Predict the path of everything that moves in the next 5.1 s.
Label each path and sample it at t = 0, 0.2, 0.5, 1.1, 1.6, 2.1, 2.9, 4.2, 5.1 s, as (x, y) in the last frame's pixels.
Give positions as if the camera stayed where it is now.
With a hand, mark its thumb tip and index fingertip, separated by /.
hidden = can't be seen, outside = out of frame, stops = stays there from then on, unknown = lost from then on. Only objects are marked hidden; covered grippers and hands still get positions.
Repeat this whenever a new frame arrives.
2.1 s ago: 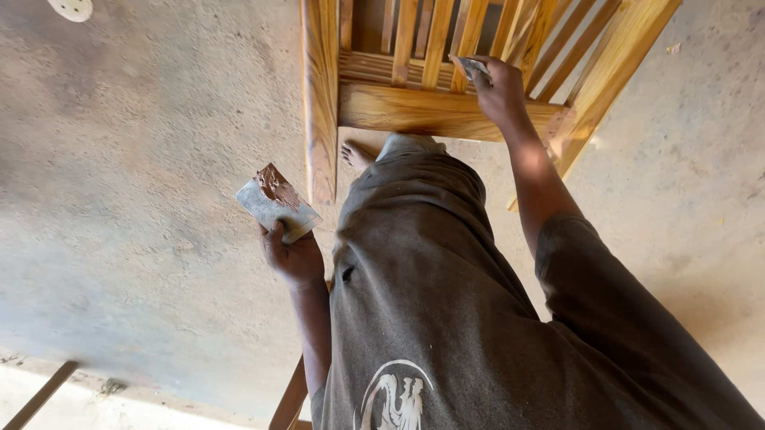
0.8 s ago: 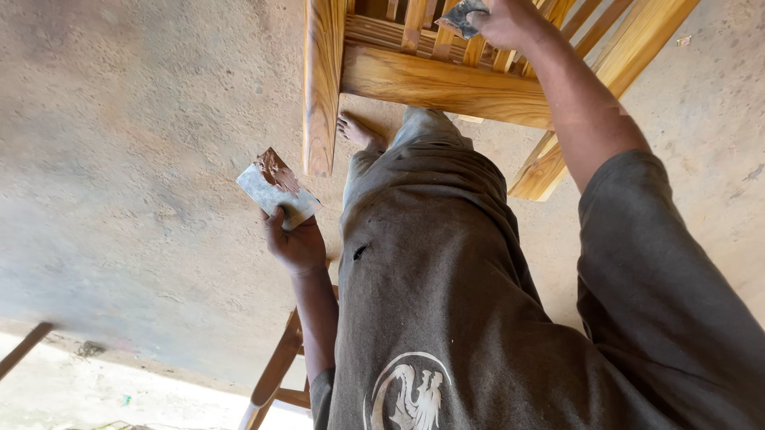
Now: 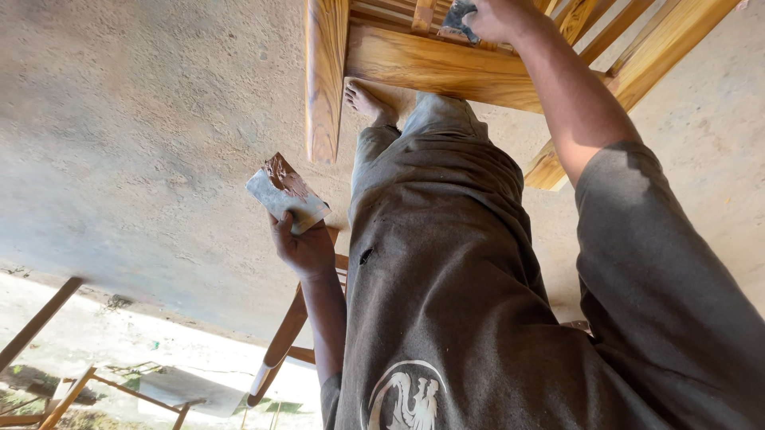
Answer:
metal scraper with a lump of brown filler: (287, 193) (293, 196) (294, 193) (300, 192) (305, 189) (305, 178) (294, 171) (291, 173) (291, 187)
small dark metal scraper: (460, 20) (469, 18) (481, 14) (476, 27) (508, 21) (495, 37) (513, 12) (509, 19) (509, 20)
left hand: (283, 217)/(275, 189) (288, 221)/(281, 193) (290, 216)/(281, 188) (297, 215)/(289, 188) (302, 213)/(294, 185) (298, 201)/(293, 173) (291, 198)/(281, 167) (288, 201)/(278, 169) (289, 213)/(278, 184)

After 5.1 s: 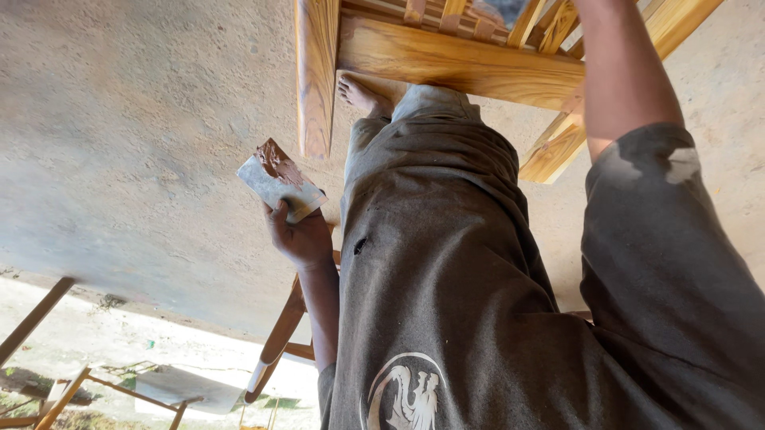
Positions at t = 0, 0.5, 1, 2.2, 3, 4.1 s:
metal scraper with a lump of brown filler: (281, 180) (284, 170) (293, 172) (266, 112) (291, 136) (335, 100)
small dark metal scraper: (498, 10) (507, 28) (507, 27) (519, 54) (521, 217) outside
left hand: (280, 207)/(268, 177) (280, 196)/(271, 165) (290, 196)/(280, 168) (271, 136)/(270, 114) (281, 148)/(283, 111) (332, 118)/(328, 95)
right hand: (515, 18)/(520, 6) (505, 36)/(514, 21) (508, 29)/(516, 10) (518, 40)/(511, 14) (528, 206)/(543, 204) outside

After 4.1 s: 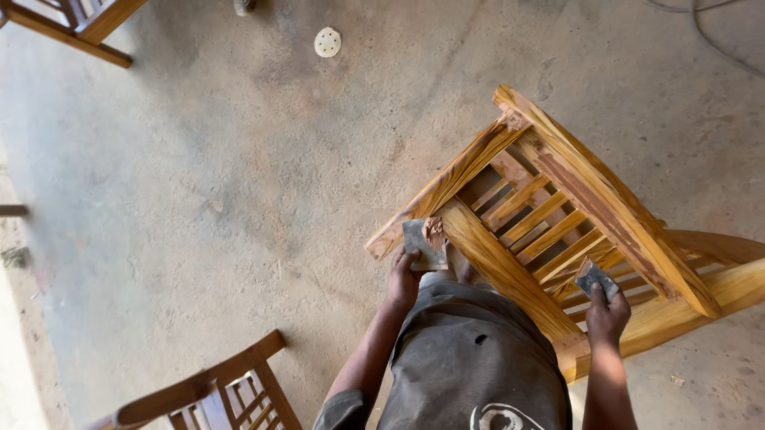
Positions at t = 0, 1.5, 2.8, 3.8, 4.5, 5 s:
metal scraper with a lump of brown filler: (424, 244) (415, 236) (432, 241) (432, 237) (435, 239) (440, 235)
small dark metal scraper: (595, 281) (553, 315) (542, 296) stops
left hand: (415, 251)/(422, 238) (405, 239)/(417, 221) (420, 249)/(426, 233) (420, 246)/(424, 228) (423, 247)/(427, 228) (428, 242)/(434, 225)
right hand: (596, 282)/(593, 274) (556, 328)/(559, 309) (546, 298)/(540, 286) (537, 293)/(543, 294) unknown

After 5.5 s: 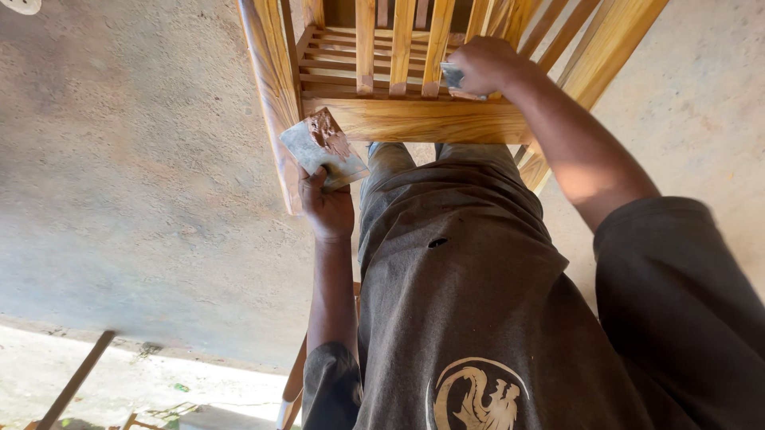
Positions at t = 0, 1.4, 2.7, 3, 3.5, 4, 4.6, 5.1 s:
metal scraper with a lump of brown filler: (323, 149) (308, 162) (316, 146) (311, 150) (312, 168) (321, 183) (332, 189) (358, 137)
small dark metal scraper: (460, 80) (491, 86) (503, 83) (495, 77) (487, 72) (513, 67) (505, 60) (503, 53)
left hand: (317, 173)/(311, 143) (305, 185)/(294, 156) (308, 163)/(301, 132) (304, 165)/(294, 132) (306, 183)/(293, 151) (319, 202)/(302, 172) (330, 205)/(316, 178) (351, 152)/(351, 132)
right hand: (470, 87)/(462, 76) (487, 91)/(479, 71) (500, 85)/(488, 78) (487, 80)/(479, 64) (481, 84)/(476, 62) (506, 74)/(498, 58) (503, 70)/(497, 51) (501, 41)/(491, 32)

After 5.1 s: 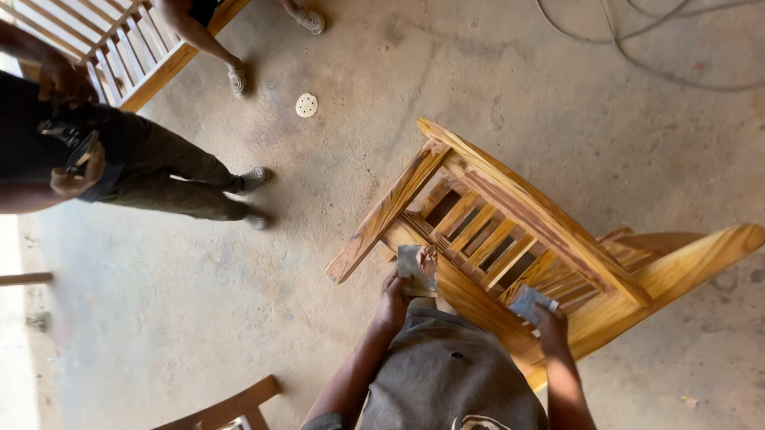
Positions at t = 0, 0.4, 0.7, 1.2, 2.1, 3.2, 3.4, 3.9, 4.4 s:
metal scraper with a lump of brown filler: (417, 270) (448, 240) (441, 227) (416, 227) (435, 258) (355, 236) (354, 233) (357, 236) (350, 235)
small dark metal scraper: (532, 305) (541, 296) (543, 297) (516, 288) (441, 223) (454, 274) (421, 244) (385, 205) (373, 206)
left hand: (406, 274)/(415, 264) (438, 243)/(448, 238) (438, 232)/(448, 228) (415, 232)/(428, 228) (435, 263)/(449, 253) (364, 233)/(361, 224) (367, 236)/(359, 227) (373, 246)/(354, 232) (348, 289)/(350, 297)
right hand: (533, 296)/(530, 288) (555, 286)/(555, 284) (566, 291)/(553, 290) (543, 284)/(531, 280) (463, 249)/(460, 235) (453, 283)/(453, 278) (425, 257)/(429, 252) (398, 208)/(405, 194) (413, 195)/(415, 204)

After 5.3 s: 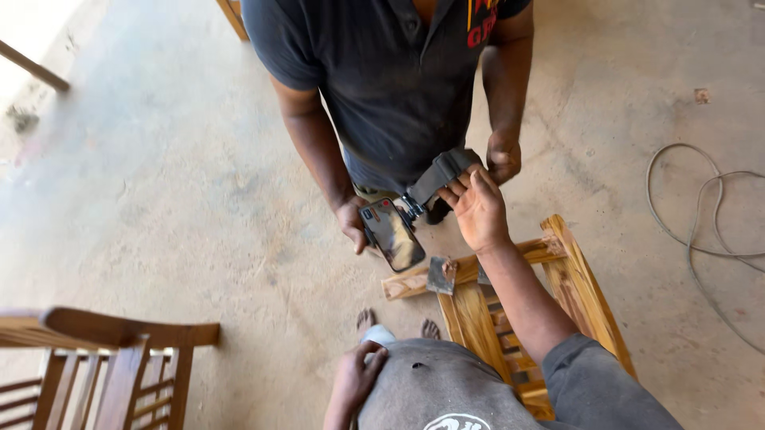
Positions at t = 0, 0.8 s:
smartphone on a black head strap mount: (396, 231) (275, 297)
left hand: (384, 350)/(381, 349) (362, 187)/(353, 116)
right hand: (477, 173)/(457, 159) (396, 237)/(374, 232)

